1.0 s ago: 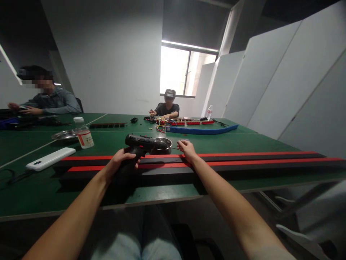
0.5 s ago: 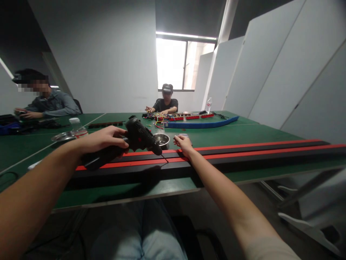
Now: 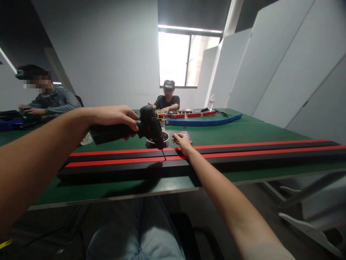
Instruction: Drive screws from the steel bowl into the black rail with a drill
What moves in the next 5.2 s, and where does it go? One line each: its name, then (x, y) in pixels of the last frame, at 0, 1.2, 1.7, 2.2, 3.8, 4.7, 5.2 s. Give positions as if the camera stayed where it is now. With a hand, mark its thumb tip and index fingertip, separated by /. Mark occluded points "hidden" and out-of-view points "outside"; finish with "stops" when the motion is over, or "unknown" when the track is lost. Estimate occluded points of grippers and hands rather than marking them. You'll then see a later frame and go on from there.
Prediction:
black cordless drill: (142, 126) (154, 125) (124, 144) (115, 146) (126, 143) stops
long black rail with red stripe: (199, 162) (199, 162) (192, 162) (185, 163) (174, 165) stops
left hand: (140, 129)/(142, 132) (150, 135)/(152, 123) (127, 157)/(125, 151) (125, 155)/(120, 157) (130, 146)/(131, 149) stops
right hand: (173, 134)/(173, 138) (171, 146)/(173, 151) (208, 152)/(209, 156) (203, 152)/(203, 156) (152, 143)/(152, 141) (161, 137)/(162, 140) (171, 133)/(170, 136)

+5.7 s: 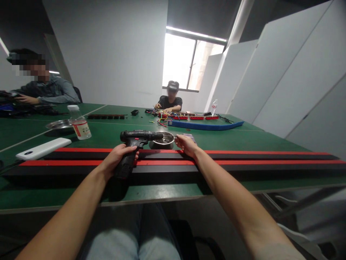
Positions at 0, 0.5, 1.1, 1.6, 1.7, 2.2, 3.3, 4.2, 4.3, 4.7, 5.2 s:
black cordless drill: (134, 143) (133, 143) (120, 129) (128, 121) (128, 121) (151, 118) hidden (123, 140) stops
left hand: (138, 148)/(136, 149) (139, 149)/(137, 151) (118, 136)/(115, 134) (127, 126)/(122, 122) (126, 126)/(121, 121) (146, 130)/(142, 116) unknown
right hand: (176, 135)/(176, 139) (174, 135)/(177, 141) (173, 136)/(175, 142) (173, 137)/(175, 142) (173, 137)/(175, 142) (173, 138)/(175, 142) (171, 141)/(171, 142) (161, 139)/(161, 137) (158, 143)/(157, 140) (158, 143)/(159, 143) (160, 138)/(160, 139)

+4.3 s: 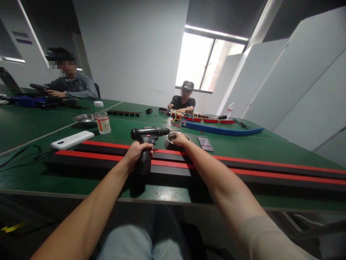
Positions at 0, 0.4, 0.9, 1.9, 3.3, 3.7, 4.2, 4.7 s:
right hand: (173, 144)/(172, 141) (173, 144)/(174, 144) (175, 139)/(176, 141) (186, 136)/(185, 137) (183, 138)/(184, 144) stops

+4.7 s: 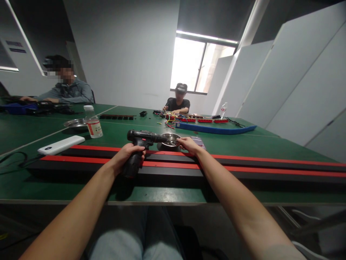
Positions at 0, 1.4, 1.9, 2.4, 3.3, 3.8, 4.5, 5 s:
black cordless drill: (139, 142) (137, 141) (87, 120) (102, 115) (128, 118) (133, 130) (138, 141) (136, 142)
left hand: (146, 149)/(145, 152) (144, 148)/(143, 152) (87, 123)/(83, 118) (100, 129)/(96, 121) (118, 129)/(114, 122) (144, 134)/(139, 138) (142, 143)/(143, 146) (143, 144)/(143, 147)
right hand: (175, 139)/(176, 145) (175, 139)/(177, 144) (175, 139)/(177, 144) (174, 139)/(178, 145) (174, 139)/(176, 141) (164, 147)/(168, 152) (176, 137)/(175, 136) (164, 147)/(168, 150)

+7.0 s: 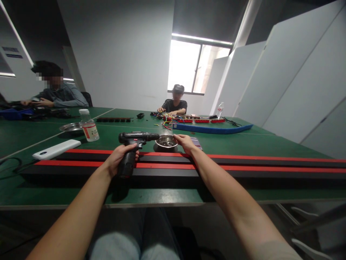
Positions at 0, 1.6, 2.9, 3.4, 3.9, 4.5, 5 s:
black cordless drill: (132, 143) (162, 140) hidden (198, 120) (186, 123) (118, 143) (112, 143)
left hand: (138, 147)/(138, 150) (167, 147)/(162, 147) unknown
right hand: (172, 135)/(172, 138) (190, 130)/(191, 132) (189, 130)/(191, 132) (190, 131)/(192, 134) (186, 129)/(186, 131) (171, 146)/(171, 145) (160, 147)/(161, 144)

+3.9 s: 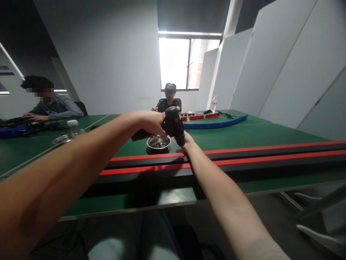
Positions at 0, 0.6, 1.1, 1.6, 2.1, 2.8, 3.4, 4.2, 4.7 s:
black cordless drill: (169, 123) (105, 151) (99, 152) (101, 151) (102, 151) (101, 154) stops
left hand: (165, 138)/(168, 134) (112, 156)/(110, 161) (106, 158)/(106, 163) (106, 159)/(107, 163) (106, 159)/(106, 162) (105, 163)/(106, 164) (102, 164)/(105, 164) stops
right hand: (176, 128)/(177, 130) (164, 146)/(164, 145) (154, 149)/(154, 146) (154, 141)/(157, 143) (153, 143)/(155, 144) (157, 150)/(159, 154) stops

